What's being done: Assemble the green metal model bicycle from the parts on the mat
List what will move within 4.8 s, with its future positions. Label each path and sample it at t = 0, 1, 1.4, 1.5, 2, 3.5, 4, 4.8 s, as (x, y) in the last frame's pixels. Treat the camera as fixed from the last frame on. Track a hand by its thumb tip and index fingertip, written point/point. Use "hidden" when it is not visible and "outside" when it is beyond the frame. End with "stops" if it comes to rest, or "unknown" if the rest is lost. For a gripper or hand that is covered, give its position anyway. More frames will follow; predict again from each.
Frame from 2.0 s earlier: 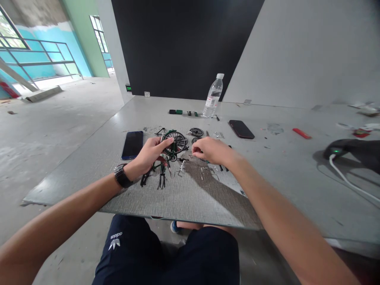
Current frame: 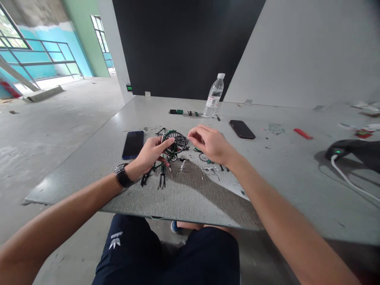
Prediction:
right hand: (191, 138)/(190, 141) (177, 143)/(178, 144) stops

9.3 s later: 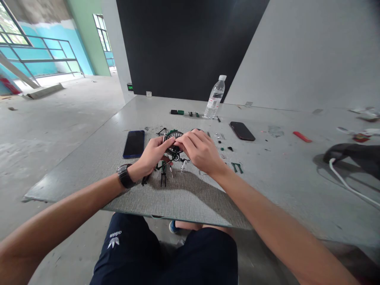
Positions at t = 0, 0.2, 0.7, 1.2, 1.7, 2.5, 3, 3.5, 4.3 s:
right hand: (178, 143)/(180, 144) (178, 144)/(179, 143) (176, 144)/(180, 144) (176, 144)/(179, 143) (178, 143)/(180, 143) (179, 144)/(177, 125) stops

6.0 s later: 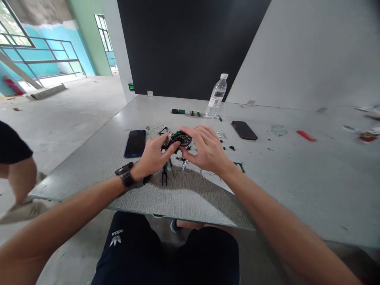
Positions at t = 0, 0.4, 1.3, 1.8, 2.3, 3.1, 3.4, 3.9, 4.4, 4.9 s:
left hand: (178, 143)/(171, 149) (178, 143)/(169, 150) (178, 144)/(169, 150) (175, 139)/(166, 149) (176, 138)/(167, 149) (177, 140)/(168, 151) (177, 140)/(168, 151) (174, 136)/(168, 147) (176, 136)/(170, 146) (180, 141)/(180, 141)
right hand: (183, 147)/(178, 127) (182, 148)/(177, 127) (183, 148)/(178, 129) (183, 145)/(180, 126) (180, 144)/(180, 126) (183, 146)/(178, 128) (181, 145)/(178, 129) (179, 147)/(175, 137) (184, 141)/(181, 139) (188, 136)/(188, 136)

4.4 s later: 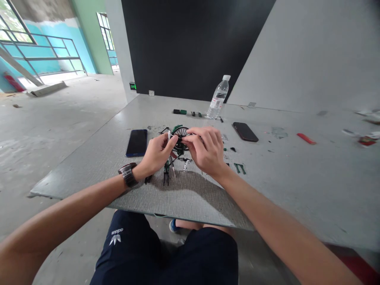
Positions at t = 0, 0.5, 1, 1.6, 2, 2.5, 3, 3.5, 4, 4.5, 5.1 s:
left hand: (178, 137)/(172, 146) (182, 141)/(182, 141) (186, 148)/(186, 141) (187, 153)/(186, 139) (186, 150)/(183, 135) (186, 152)/(183, 136) (189, 157)/(181, 135) (184, 145)/(182, 136) (185, 149)/(181, 137) (187, 152)/(181, 136) (173, 129)/(179, 136)
right hand: (186, 142)/(183, 140) (190, 137)/(190, 137) (192, 135)/(194, 137) (192, 136)/(194, 138) (194, 136)/(191, 134) (194, 135)/(192, 135) (195, 136)/(193, 137) (193, 136)/(191, 134) (191, 136)/(191, 135) (192, 136)/(192, 136) (190, 137)/(189, 135)

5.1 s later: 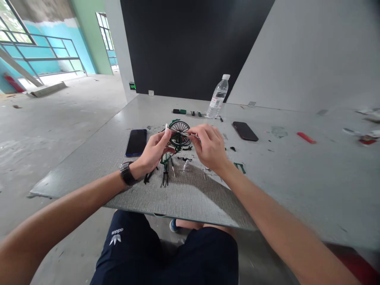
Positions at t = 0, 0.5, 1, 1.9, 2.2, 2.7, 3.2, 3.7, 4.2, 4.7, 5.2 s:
left hand: (172, 128)/(179, 136) (178, 134)/(180, 147) (180, 139)/(185, 130) (181, 144)/(186, 129) (181, 142)/(185, 130) (180, 138)/(184, 131) (179, 138)/(184, 131) (182, 141)/(183, 135) (174, 132)/(181, 129) (175, 135)/(179, 126) (176, 139)/(176, 133)
right hand: (190, 137)/(188, 134) (193, 133)/(195, 134) (188, 134)/(193, 135) (189, 137)/(191, 138) (187, 140)/(187, 140) (184, 141)/(185, 142) (184, 140)/(191, 133) (180, 144)/(185, 132) (179, 144)/(182, 133) (183, 141)/(183, 133) (189, 137)/(188, 131)

